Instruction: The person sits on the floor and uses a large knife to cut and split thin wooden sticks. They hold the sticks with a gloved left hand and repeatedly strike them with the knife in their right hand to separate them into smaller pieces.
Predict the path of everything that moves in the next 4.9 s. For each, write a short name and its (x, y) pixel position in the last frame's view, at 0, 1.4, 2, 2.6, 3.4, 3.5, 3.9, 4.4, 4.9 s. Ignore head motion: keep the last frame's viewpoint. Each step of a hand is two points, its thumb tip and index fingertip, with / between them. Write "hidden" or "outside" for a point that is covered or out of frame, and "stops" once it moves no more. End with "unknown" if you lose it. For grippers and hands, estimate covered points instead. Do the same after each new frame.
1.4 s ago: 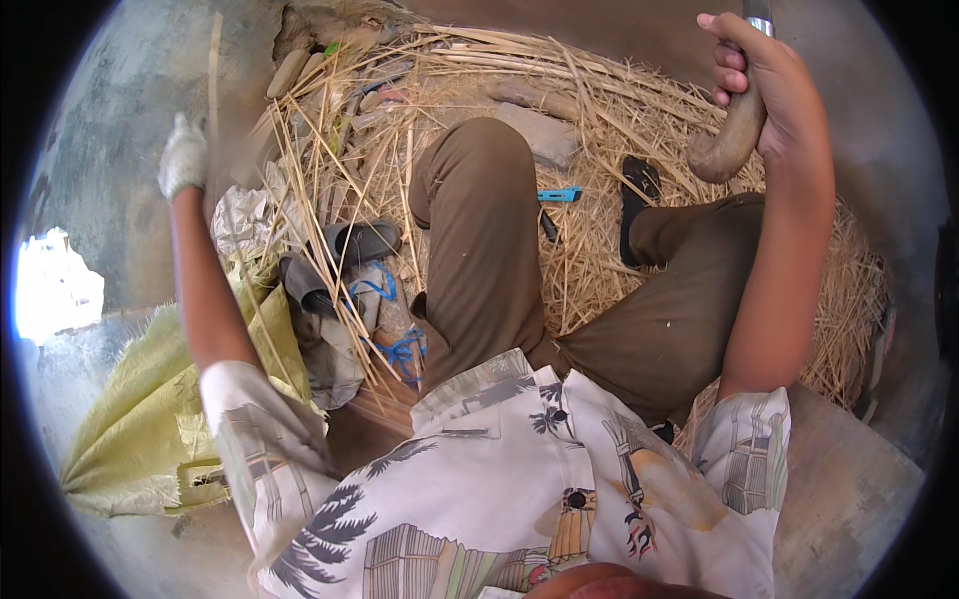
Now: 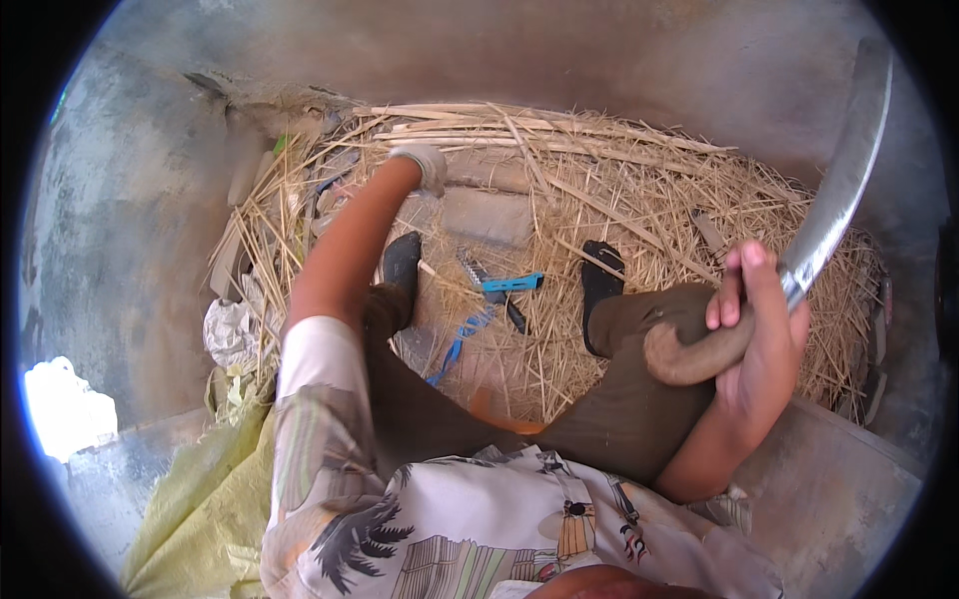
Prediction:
large knife with curved wooden handle: (802, 262) (802, 214) (796, 206) (791, 204) (802, 211) (800, 210) (806, 222) (781, 236) (530, 155)
long flat bamboo strip: (487, 138) (487, 138) (487, 138) (487, 138) (489, 135) (495, 134) (482, 122) (391, 85) (209, 144)
left hand: (445, 190)/(440, 175) (526, 159)/(525, 154) (531, 161)/(527, 164) (533, 155)/(525, 150) (520, 139)/(517, 146) (521, 140)/(516, 146) (501, 121)/(505, 126) (385, 80)/(390, 85) (197, 140)/(200, 127)
right hand: (757, 250)/(744, 258) (758, 248)/(746, 281) (761, 235)/(745, 275) (751, 232)/(756, 273) (756, 251)/(756, 285) (749, 254)/(746, 285) (771, 244)/(760, 275) (735, 239)/(729, 257) (478, 190)/(491, 201)

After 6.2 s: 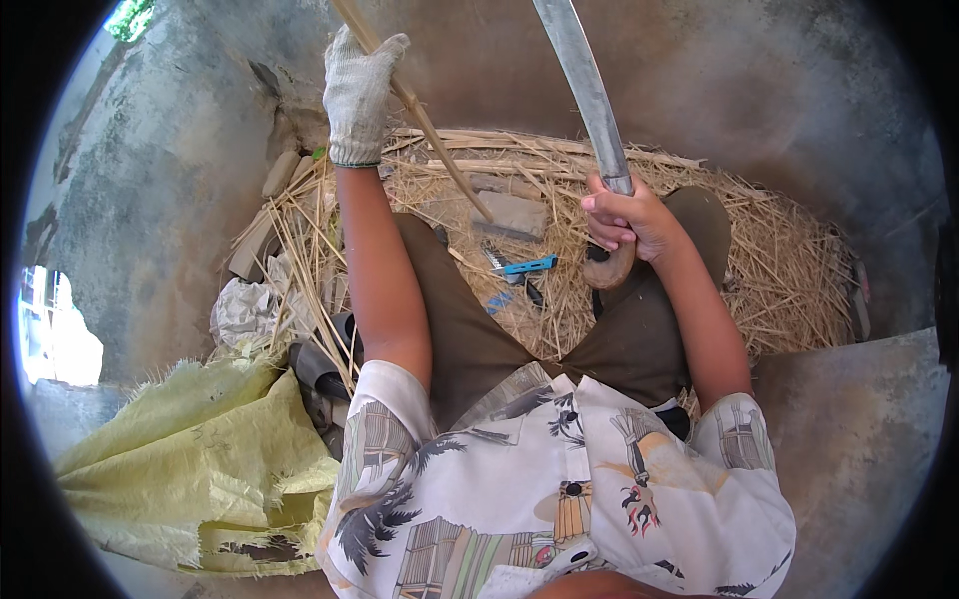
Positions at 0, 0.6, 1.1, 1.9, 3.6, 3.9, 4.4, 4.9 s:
large knife with curved wooden handle: (605, 142) (588, 127) (499, 206) (495, 224) (508, 212) (501, 216) (529, 211) (550, 219)
long flat bamboo strip: (387, 67) (389, 87) (378, 113) (384, 102) (405, 96) (401, 97) (389, 92) (399, 97)
left hand: (404, 43)/(367, 23) (391, 34)/(401, 48) (325, 67)/(368, 100) (339, 56)/(384, 85) (351, 48)/(401, 77) (346, 49)/(392, 77) (338, 47)/(383, 76) (349, 53)/(398, 75)
right hand: (586, 204)/(616, 203) (568, 170)/(575, 180) (496, 255)/(504, 269) (500, 269)/(511, 282) (497, 244)/(516, 254) (488, 260)/(505, 272) (511, 248)/(516, 263) (541, 284)/(549, 297)

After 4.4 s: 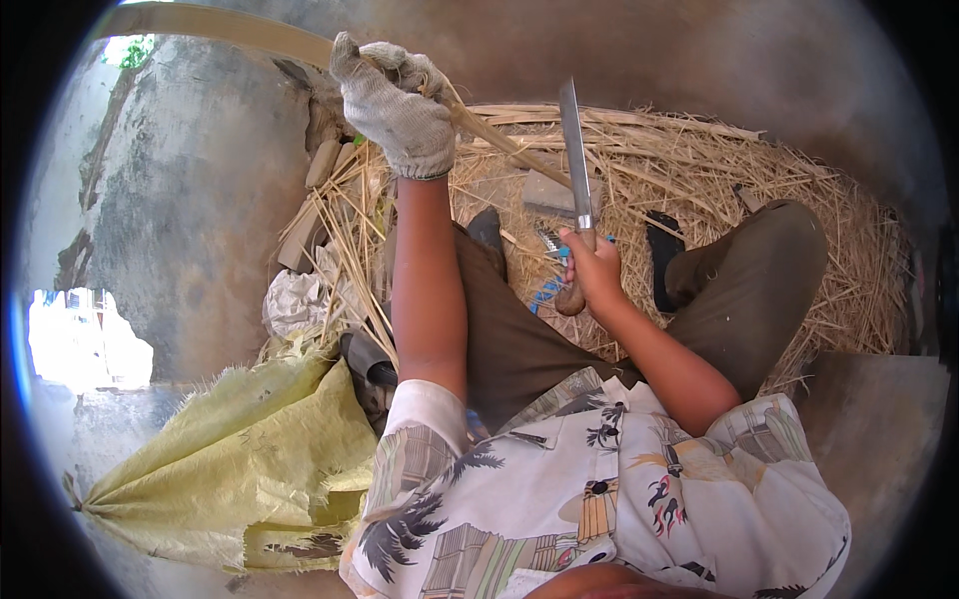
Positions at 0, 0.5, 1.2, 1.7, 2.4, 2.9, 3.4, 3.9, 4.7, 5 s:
large knife with curved wooden handle: (581, 195) (604, 208) (643, 191) (583, 229) (583, 227) (585, 229) (578, 239) (596, 215) (590, 210) (585, 226)
long flat bamboo strip: (405, 84) (412, 91) (391, 109) (412, 101) (416, 102) (416, 101) (378, 119) (380, 120) (375, 119) (374, 115)
left hand: (331, 47)/(392, 68) (346, 50)/(409, 64) (324, 71)/(387, 91) (351, 59)/(414, 85) (347, 63)/(412, 95) (355, 59)/(418, 79) (291, 86)/(367, 104) (288, 87)/(366, 110) stops
right hand: (563, 236)/(570, 251) (595, 282)/(604, 294) (606, 262)/(616, 275) (590, 285)/(604, 297) (577, 283)/(600, 292) (591, 289)/(610, 294) (586, 296)/(606, 303) (590, 284)/(604, 297) (598, 274)/(610, 288) (595, 266)/(603, 278)

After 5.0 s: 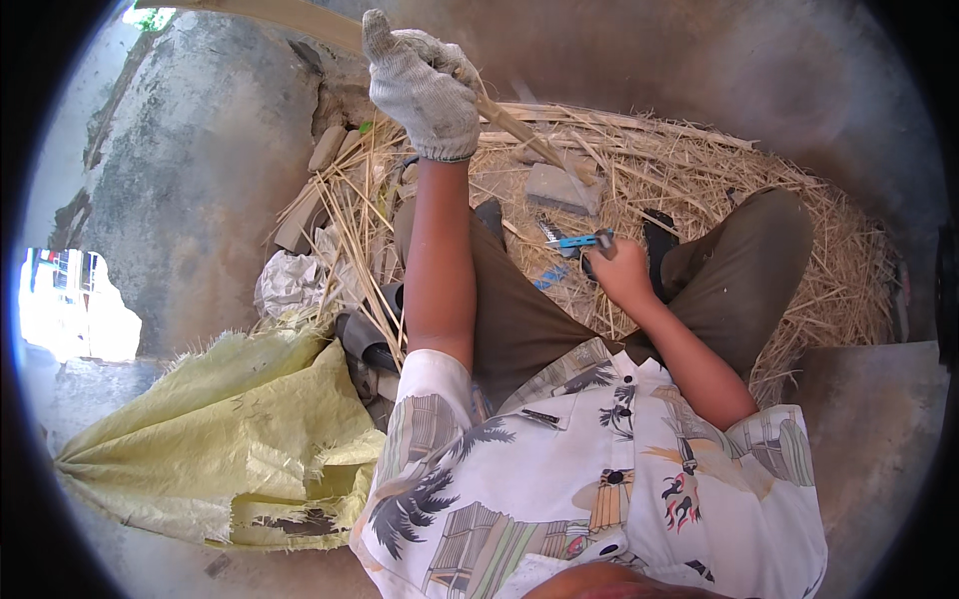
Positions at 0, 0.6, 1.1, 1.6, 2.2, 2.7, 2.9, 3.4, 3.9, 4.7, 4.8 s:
large knife with curved wooden handle: (590, 210) (625, 155) (597, 194) (587, 208) (585, 211) (655, 177) (584, 212) (675, 156) (589, 206) (591, 203) (587, 198)
long flat bamboo strip: (427, 72) (434, 69) (450, 73) (444, 69) (442, 71) (436, 68) (435, 64) (442, 65) (435, 63) stops
left hand: (361, 32)/(423, 70) (368, 27)/(428, 76) (383, 26)/(442, 68) (370, 27)/(436, 70) (368, 26)/(433, 72) (365, 24)/(428, 71) (367, 20)/(428, 69) (376, 20)/(440, 69) (364, 21)/(428, 67) stops
right hand: (598, 246)/(605, 259) (593, 224)/(598, 243) (591, 250)/(598, 257) (585, 263)/(589, 272) (587, 267)/(597, 278) (602, 239)/(608, 256) (588, 264)/(598, 273) (612, 214)/(622, 237) (593, 254)/(606, 264) (603, 248)/(610, 256) (594, 248)/(602, 256)

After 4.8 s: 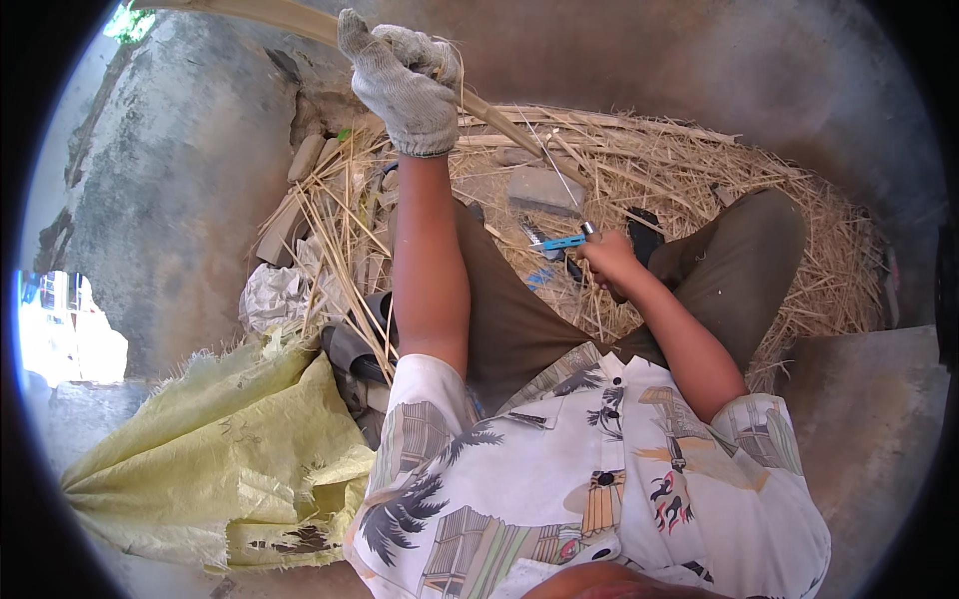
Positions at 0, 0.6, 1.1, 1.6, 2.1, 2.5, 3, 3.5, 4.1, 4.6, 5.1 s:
large knife with curved wooden handle: (572, 201) (573, 187) (576, 176) (576, 211) (569, 196) (574, 204) (574, 205) (563, 165) (560, 202) (573, 159) (573, 201)
long flat bamboo strip: (411, 66) (399, 68) (397, 66) (408, 63) (410, 66) (408, 67) (412, 60) (380, 77) (399, 69) (429, 68) (425, 63)
left hand: (338, 27)/(404, 73) (325, 30)/(394, 70) (322, 31)/(388, 72) (327, 26)/(396, 71) (332, 21)/(400, 68) (328, 35)/(395, 77) (327, 16)/(404, 67) (308, 39)/(376, 78) (320, 41)/(395, 80) (343, 35)/(414, 77) (331, 38)/(413, 74)
right hand: (581, 251)/(590, 259) (573, 251)/(596, 254) (574, 252)/(594, 250) (582, 253)/(590, 260) (566, 252)/(585, 256) (586, 234)/(594, 243) (567, 253)/(583, 255) (558, 219)/(566, 230) (553, 246)/(558, 254) (564, 207)/(573, 223) (565, 244)/(573, 250)

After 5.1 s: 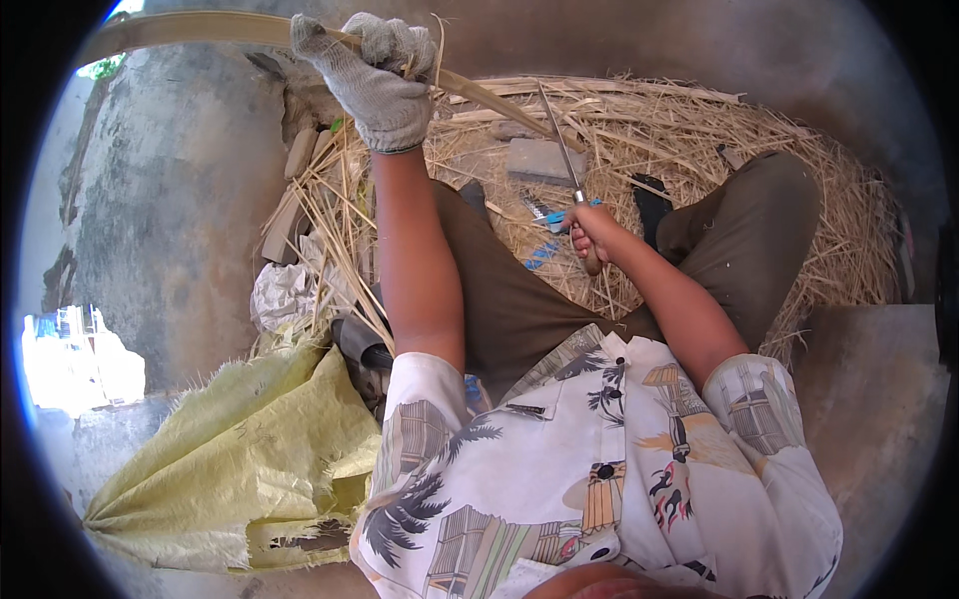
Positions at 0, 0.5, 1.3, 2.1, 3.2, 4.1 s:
large knife with curved wooden handle: (571, 172) (567, 134) (572, 136) (566, 176) (570, 140) (572, 177)
long flat bamboo strip: (382, 52) (373, 62) (351, 73) (395, 54) (364, 66) (333, 79)
left hand: (279, 47)/(373, 65) (264, 72)/(368, 72) (234, 88)/(332, 84) (264, 54)/(368, 67) (256, 68)/(352, 76) (215, 110)/(318, 89)
right hand: (566, 217)/(575, 224) (562, 185)/(573, 199) (561, 185)/(575, 202) (556, 210)/(572, 215) (556, 183)/(576, 195) (566, 218)/(581, 217)

